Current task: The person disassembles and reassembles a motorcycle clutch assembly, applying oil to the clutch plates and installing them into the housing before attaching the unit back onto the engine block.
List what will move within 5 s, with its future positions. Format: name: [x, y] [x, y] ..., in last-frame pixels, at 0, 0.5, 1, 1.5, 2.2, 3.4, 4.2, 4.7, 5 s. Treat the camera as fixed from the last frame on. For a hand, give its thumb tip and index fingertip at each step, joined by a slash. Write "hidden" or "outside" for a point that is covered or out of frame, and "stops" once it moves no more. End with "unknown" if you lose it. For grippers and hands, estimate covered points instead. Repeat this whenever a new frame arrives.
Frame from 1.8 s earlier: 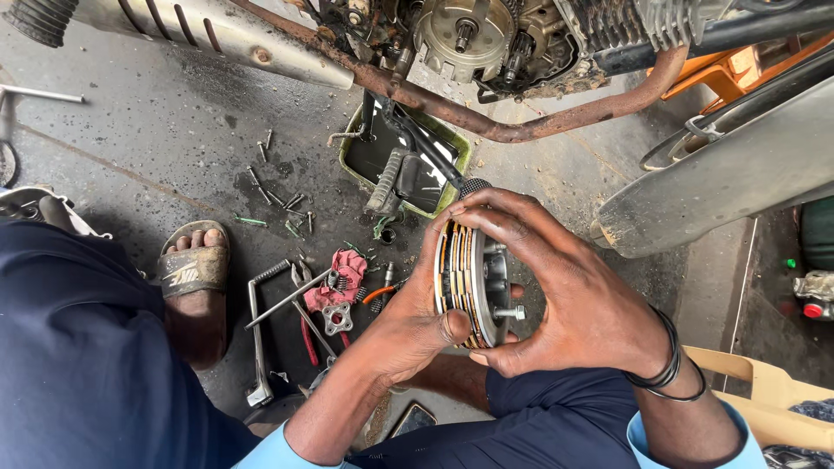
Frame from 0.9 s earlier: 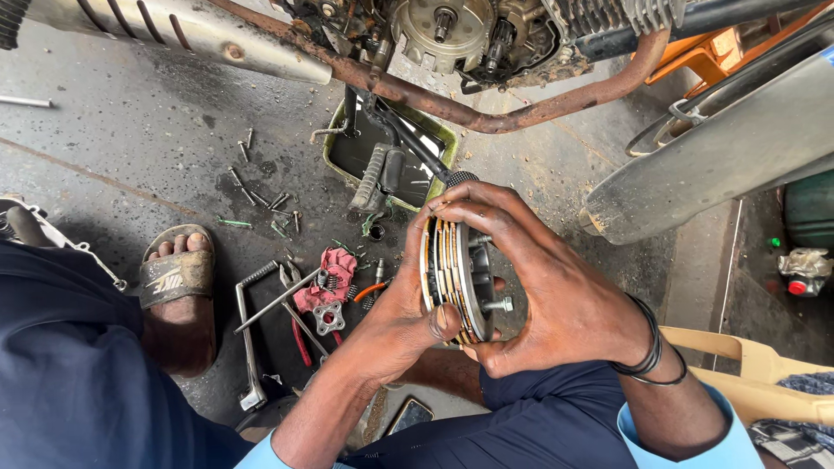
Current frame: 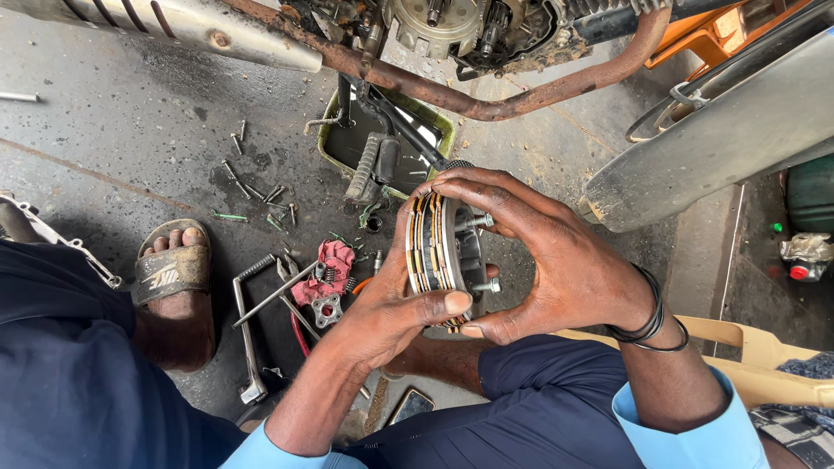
round metal clutch plate assembly: [440, 261] [442, 255] [445, 254] [456, 265] [456, 266] [445, 259] [446, 262] [400, 228] [331, 194]
left hand: [464, 300]/[433, 187] [444, 280]/[450, 202] [439, 267]/[454, 213] [445, 273]/[481, 229] [444, 283]/[463, 224] [420, 325]/[427, 286] [447, 315]/[457, 258] [391, 233]/[427, 222] [338, 204]/[342, 159]
right hand: [471, 336]/[441, 189] [459, 329]/[449, 179] [465, 324]/[462, 178] [473, 343]/[476, 194] [477, 347]/[480, 195] [475, 342]/[456, 204] [478, 347]/[456, 199] [482, 343]/[514, 221] [460, 465]/[420, 360]

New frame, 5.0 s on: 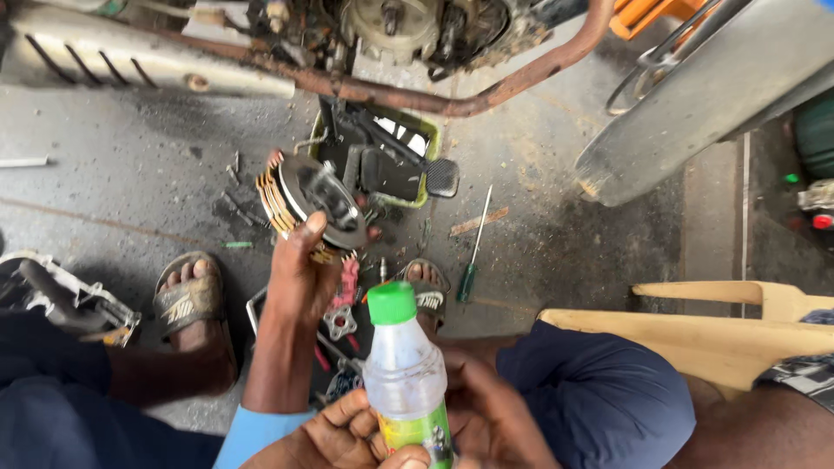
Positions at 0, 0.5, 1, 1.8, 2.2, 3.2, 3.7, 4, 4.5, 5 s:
round metal clutch plate assembly: [313, 206] [331, 204] [386, 153] [459, 69] [456, 84] [451, 97] [444, 98] stops
plastic oil bottle with green cap: [408, 387] [390, 379] [628, 235] [631, 101] [621, 91] [589, 33] [585, 17] [579, 22] [582, 22] [582, 9]
left hand: [317, 214]/[322, 171] [345, 218]/[291, 150] [392, 130]/[352, 106] [488, 35]/[414, 32] [490, 44]/[404, 53] [460, 38]/[403, 87] [446, 43]/[398, 92] [447, 46]/[397, 100] [437, 48]/[412, 95] [440, 45]/[401, 96]
right hand: [452, 448]/[413, 353] [398, 461]/[381, 350] [596, 302]/[558, 245] [643, 125]/[650, 112] [612, 108]/[641, 88] [613, 26]/[612, 23] [587, 21]/[611, 6] [586, 25]/[611, 4] [588, 21]/outside [568, 18]/outside

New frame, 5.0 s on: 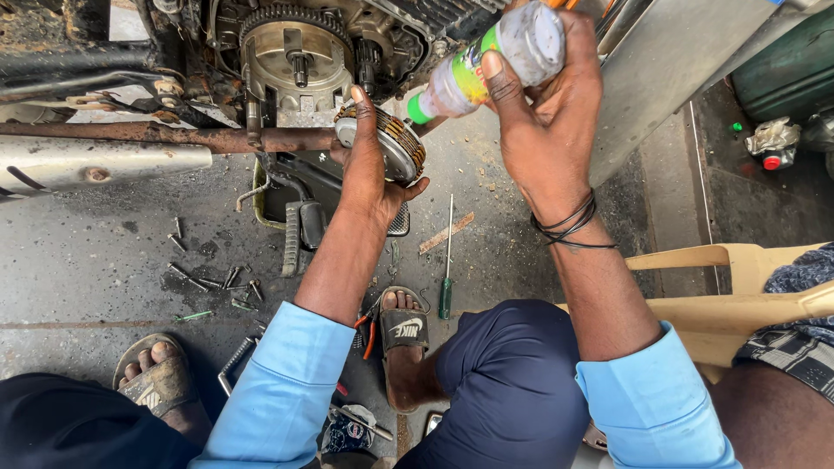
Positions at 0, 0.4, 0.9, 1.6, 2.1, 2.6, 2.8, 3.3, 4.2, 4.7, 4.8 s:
round metal clutch plate assembly: [383, 143] [390, 144] [395, 143] [393, 138] [398, 132] [398, 133] [401, 136] [371, 119] [372, 134] [365, 128] [365, 129]
plastic oil bottle with green cap: [486, 65] [488, 60] [475, 63] [476, 40] [481, 26] [479, 30] [465, 12] [473, 47] [500, 80] [499, 87] [505, 87]
left hand: [358, 93]/[337, 138] [366, 100]/[351, 125] [375, 102]/[348, 116] [437, 151]/[363, 83] [441, 168]/[367, 85] [437, 174]/[355, 80] [439, 179]/[364, 82] [424, 147]/[327, 81] [330, 97]/[375, 124] [316, 98]/[379, 123] [315, 97]/[378, 123]
right hand: [481, 60]/[519, 29] [486, 55]/[531, 10] [474, 58]/[510, 28] [475, 35]/outside [484, 8]/outside [483, 8]/outside outside [477, 37]/outside [518, 84]/[541, 40] [497, 84]/[534, 35] [508, 92]/[543, 36]

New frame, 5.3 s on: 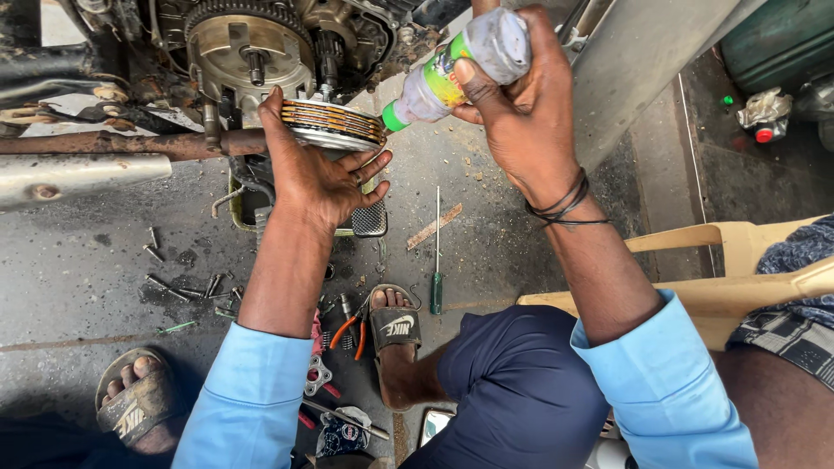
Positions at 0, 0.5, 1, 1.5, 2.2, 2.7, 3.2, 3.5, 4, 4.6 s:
round metal clutch plate assembly: [332, 126] [331, 128] [339, 129] [351, 128] [369, 140] [353, 124] [331, 114] [321, 127] [331, 130] [334, 132]
plastic oil bottle with green cap: [456, 70] [433, 60] [441, 55] [445, 40] [431, 12] [462, 49] [460, 62] [470, 68] [470, 78] [450, 86]
left hand: [267, 94]/[347, 113] [268, 98]/[350, 115] [282, 94]/[331, 120] [396, 166]/[304, 81] [399, 200]/[340, 86] [394, 177]/[300, 65] [387, 145]/[273, 77] [344, 108]/[270, 108] [302, 93]/[325, 111] [290, 87]/[325, 113]
right hand: [454, 66]/[481, 23] [444, 65]/outside [451, 55]/outside [456, 35]/outside outside [474, 39]/outside [469, 58]/outside [478, 60]/outside [471, 75]/[508, 6] [467, 69]/[482, 43]

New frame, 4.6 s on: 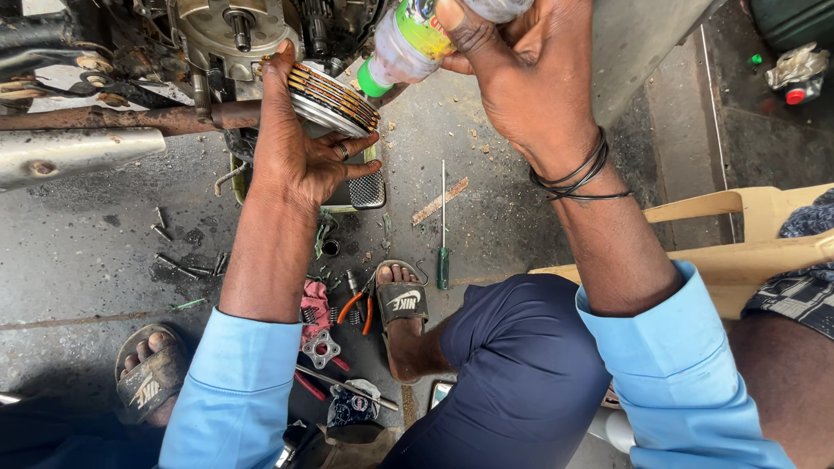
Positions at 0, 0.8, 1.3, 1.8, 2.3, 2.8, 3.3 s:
round metal clutch plate assembly: [326, 100] [340, 104] [292, 170] [235, 155] [284, 127] [237, 151] [281, 161]
plastic oil bottle with green cap: [427, 29] [490, 106] [517, 138] [285, 365] [122, 344] [86, 368] [48, 393]
left hand: [274, 49]/[318, 84] [310, 58]/[306, 45] [313, 166]/[245, 115] [186, 136]/[223, 110] [259, 112]/[238, 96] [204, 133]/[212, 130] [238, 135]/[203, 94]

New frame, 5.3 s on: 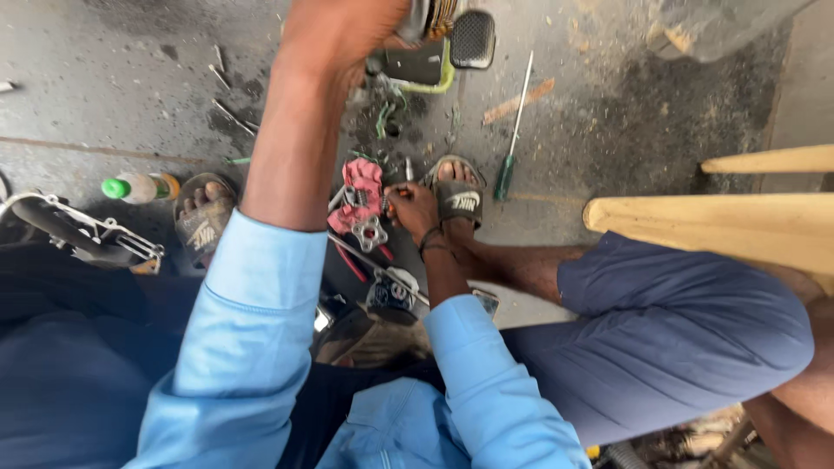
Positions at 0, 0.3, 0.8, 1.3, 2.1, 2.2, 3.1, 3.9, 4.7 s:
round metal clutch plate assembly: [430, 18] outside outside outside outside outside [525, 33] outside outside
right hand: [387, 190]/[388, 192] [389, 191]/[390, 193] [422, 145]/[422, 145] [503, 4]/outside outside outside [621, 8]/outside outside [596, 40]/[622, 13]

